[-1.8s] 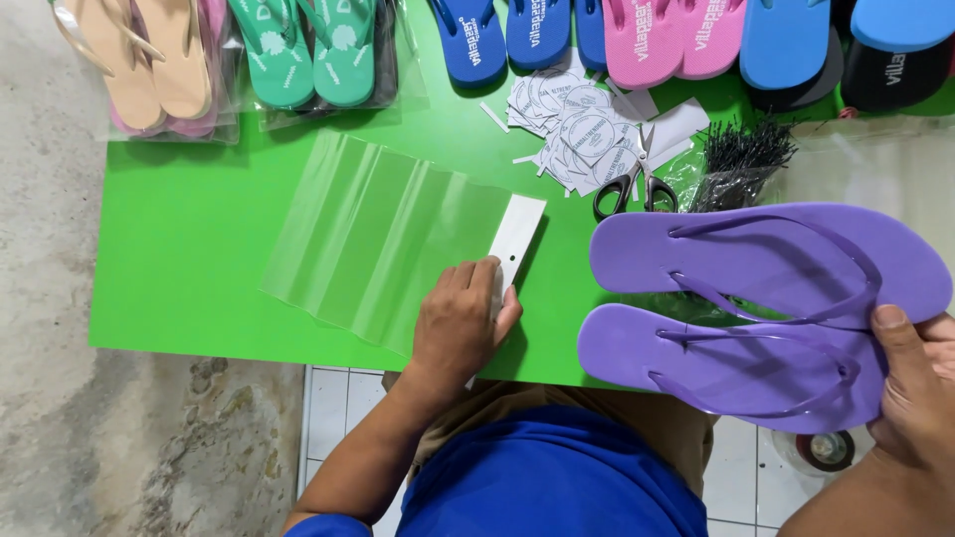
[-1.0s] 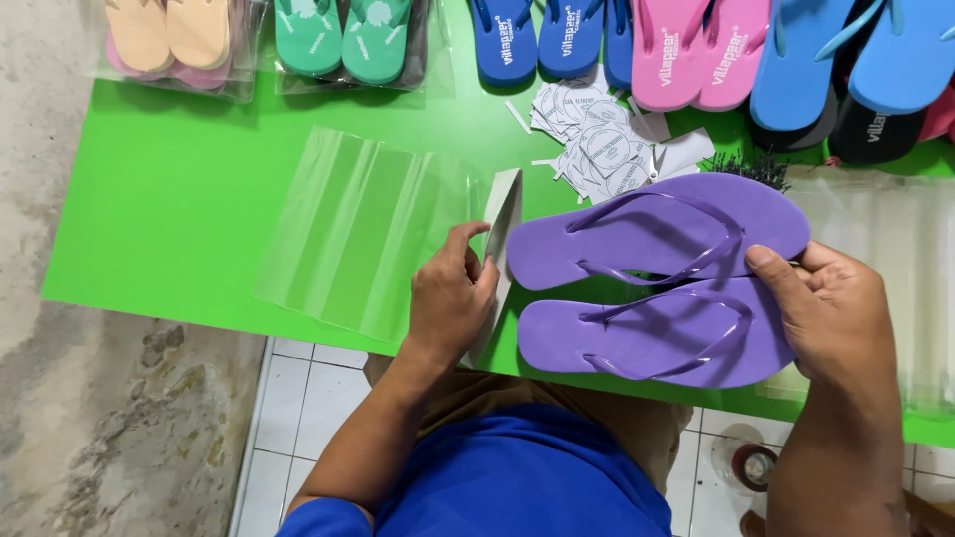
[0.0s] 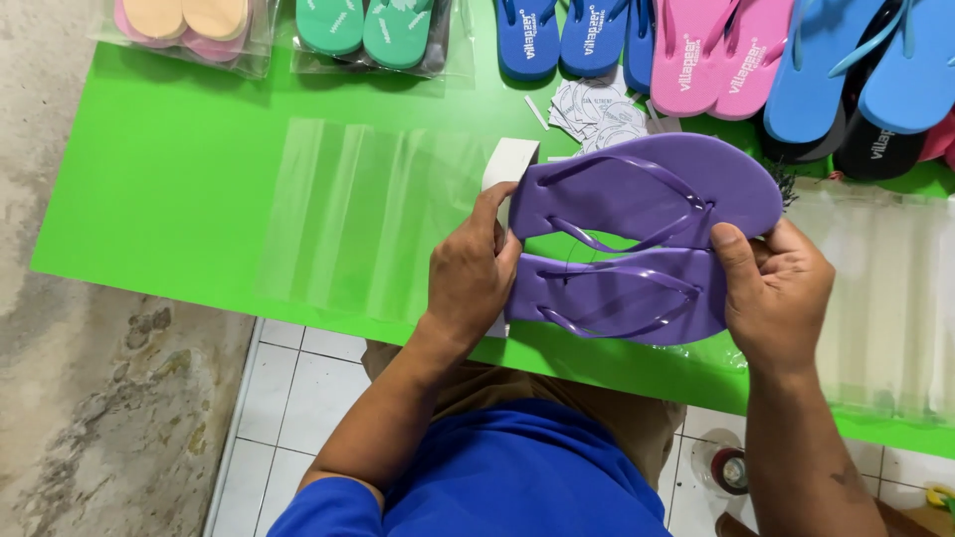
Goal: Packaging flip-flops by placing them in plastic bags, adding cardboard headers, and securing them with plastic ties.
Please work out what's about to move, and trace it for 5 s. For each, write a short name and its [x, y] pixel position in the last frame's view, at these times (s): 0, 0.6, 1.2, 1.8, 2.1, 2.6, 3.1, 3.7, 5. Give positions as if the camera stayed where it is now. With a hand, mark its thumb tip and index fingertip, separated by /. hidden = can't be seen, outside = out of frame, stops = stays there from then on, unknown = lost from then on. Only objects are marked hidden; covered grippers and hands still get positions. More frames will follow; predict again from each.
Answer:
pair of purple flip-flops: [634, 242] [524, 247] [459, 229] [442, 232] [440, 232] [439, 211] [436, 191] [443, 193] [462, 199]
clear plastic bag with white header: [400, 228] [399, 229] [382, 206] [371, 203] [367, 202] [402, 188] [429, 192] [436, 194] [477, 206]
left hand: [507, 238]/[514, 188] [514, 232]/[524, 176] [499, 232]/[499, 181] [447, 325]/[433, 247] [435, 318]/[423, 246] [459, 302]/[478, 261] [533, 290]/[515, 232] [527, 249]/[553, 193] [587, 238]/[592, 242]
right hand: [722, 226]/[722, 216] [602, 230]/[590, 256] [541, 258]/[545, 227] [533, 297]/[528, 270] [522, 303]/[518, 281] [502, 287]/[508, 271] [547, 244]/[543, 249] [551, 217]/[555, 214] [542, 229]/[544, 220]

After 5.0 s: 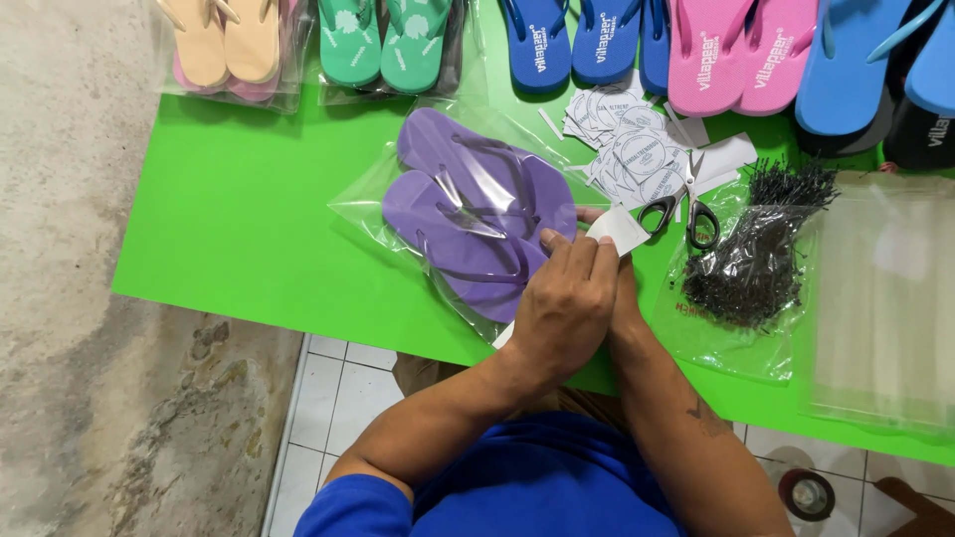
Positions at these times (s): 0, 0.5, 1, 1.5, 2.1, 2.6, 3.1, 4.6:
pair of purple flip-flops: [477, 213] [471, 228] [486, 225] [462, 235] [445, 246] [449, 236] stops
clear plastic bag with white header: [485, 221] [480, 237] [497, 235] [475, 237] [464, 244] [469, 235] [468, 235] [493, 250]
left hand: [596, 247]/[601, 251] [551, 325]/[575, 294] [522, 359]/[525, 319] [532, 347]/[554, 324] [529, 347]/[544, 321] [527, 350]/[551, 324] [541, 348]/[558, 323] [649, 172]/[623, 144]
right hand: [558, 239]/[560, 229] [555, 241]/[560, 229] [583, 323]/[580, 287] [556, 308]/[542, 274] [529, 326]/[515, 268] [532, 322]/[516, 266] [521, 323]/[519, 271] [612, 302]/[610, 287]

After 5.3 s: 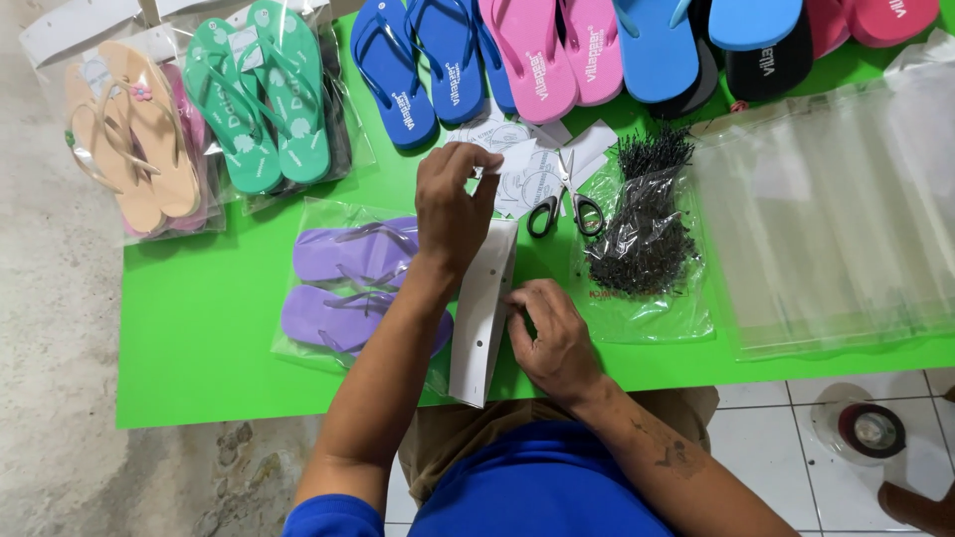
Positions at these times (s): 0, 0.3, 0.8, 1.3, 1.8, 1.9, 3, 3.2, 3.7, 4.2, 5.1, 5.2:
pair of purple flip-flops: [363, 288] [363, 288] [363, 288] [363, 288] [363, 288] [363, 288] [363, 288] [363, 288] [363, 288] [363, 288] [388, 348] [393, 348]
clear plastic bag with white header: [391, 301] [391, 301] [391, 301] [391, 301] [365, 297] [359, 297] [382, 297] [386, 297] [389, 298] [401, 304] [409, 324] [412, 324]
small square paper label: [486, 169] [516, 242] [526, 292] [536, 285] [523, 300] [519, 296] [442, 291] [442, 291] [442, 291] [442, 291] [407, 295] [404, 290]
left hand: [495, 162]/[494, 165] [502, 247]/[503, 243] [515, 280]/[503, 283] [512, 337]/[483, 316] [458, 354]/[458, 336] [457, 355]/[455, 338] [486, 377]/[457, 327] [506, 382]/[477, 326] [516, 367]/[490, 320] [486, 238]/[466, 193] [381, 207]/[378, 213] [358, 212]/[356, 219]
right hand: [515, 308]/[506, 299] [518, 301]/[555, 256] [544, 282]/[539, 293] [541, 283]/[540, 291] [519, 295]/[520, 308] [503, 297]/[506, 306] [517, 250]/[517, 263] [487, 264]/[513, 270] [494, 264]/[521, 269] [494, 267]/[519, 270] [489, 257]/[516, 262] [489, 257]/[515, 261]

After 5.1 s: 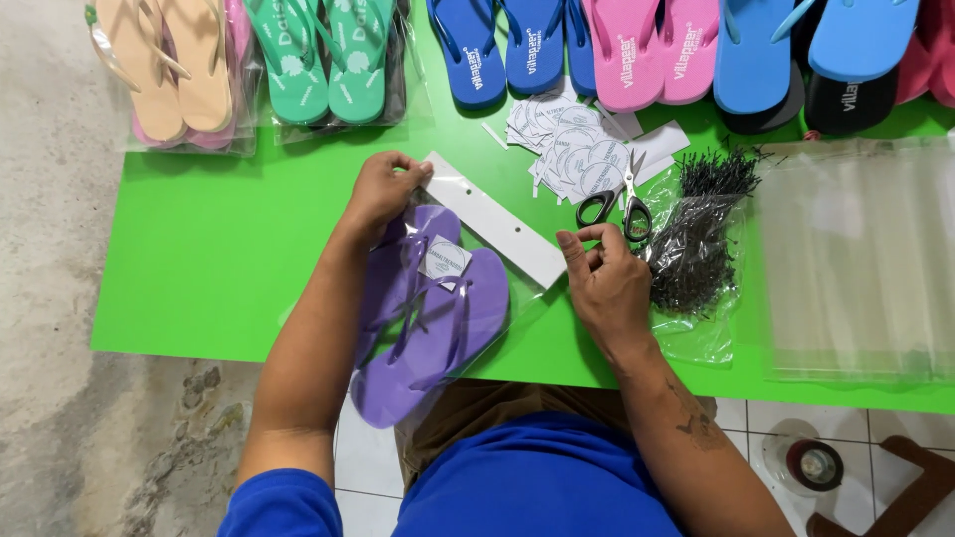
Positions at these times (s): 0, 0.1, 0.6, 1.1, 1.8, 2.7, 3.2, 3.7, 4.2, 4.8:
pair of purple flip-flops: [425, 310] [430, 312] [434, 305] [438, 308] [439, 290] [348, 312] [201, 304] [188, 276] stops
clear plastic bag with white header: [440, 291] [442, 292] [441, 284] [444, 288] [450, 270] [355, 287] [202, 284] [188, 257] stops
small square paper label: [445, 261] [442, 255] [436, 236] [440, 241] [453, 226] [358, 247] [196, 244] [182, 219] stops
left hand: [433, 165]/[425, 171] [405, 166]/[399, 173] [364, 166]/[366, 178] [375, 165]/[381, 180] [301, 226]/[314, 223] [293, 380]/[305, 377] [170, 372]/[188, 377] [149, 336]/[145, 361] [139, 320]/[94, 347] [494, 202]/[487, 190]
right hand: [558, 234]/[575, 246] [558, 235]/[574, 245] [515, 199]/[536, 205] [512, 185]/[517, 214] [539, 181]/[537, 212] [485, 217]/[494, 221] [489, 216]/[494, 224] [489, 219]/[493, 224] stops

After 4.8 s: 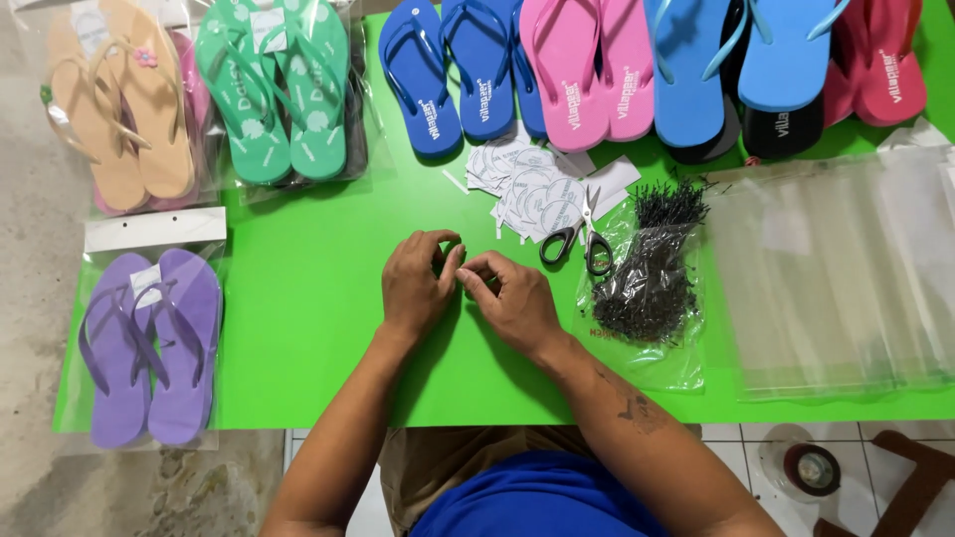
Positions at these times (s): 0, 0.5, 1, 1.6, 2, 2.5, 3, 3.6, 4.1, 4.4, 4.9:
dark blue flip-flop: [418, 78] [418, 78] [414, 64] [406, 36] [357, 116] [396, 300] [387, 312] [406, 313] [418, 313] [421, 314] [405, 299]
dark blue flip-flop: [479, 67] [479, 67] [482, 52] [483, 37] [441, 109] [468, 279] [473, 281] [462, 282] [469, 274] stops
left hand: [462, 248]/[454, 237] [462, 138]/[456, 127] [487, 73]/[467, 58] [488, 71]/[443, 29] [442, 170]/[391, 126] [466, 338]/[446, 301] [424, 346]/[356, 310] [405, 255]/[401, 221] [444, 239]/[455, 200] [444, 239]/[456, 201] [413, 318]/[414, 297]
right hand: [461, 272]/[462, 272] [465, 272]/[466, 275] [471, 276]/[473, 272] [464, 276]/[469, 274] [492, 256]/[486, 256] [490, 247]/[505, 234] [503, 266]/[501, 242] [468, 311]/[467, 284] [468, 317]/[464, 288] [472, 316]/[465, 289] [478, 310]/[465, 285]

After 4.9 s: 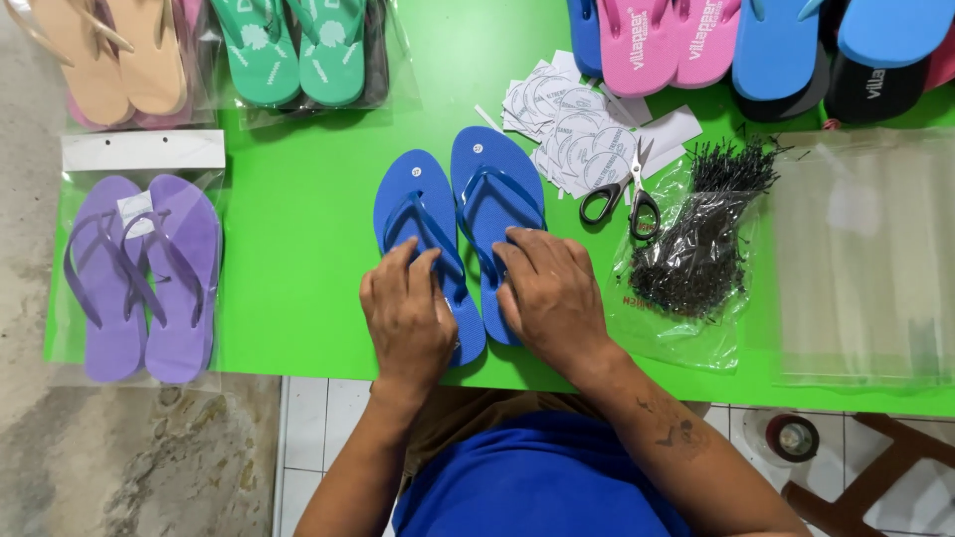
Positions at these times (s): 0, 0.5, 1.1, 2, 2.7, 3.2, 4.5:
left hand: [432, 272]/[434, 249] [445, 258]/[444, 214] [446, 302]/[413, 263] [521, 349]/[456, 308] [723, 316]/[734, 253] [736, 330]/[738, 264] [734, 332]/[740, 266]
right hand: [505, 269]/[493, 241] [503, 246]/[471, 203] [528, 279]/[540, 230] [575, 295]/[599, 245] [752, 284]/[745, 262] [740, 153]/[744, 145] [753, 61]/[755, 71]

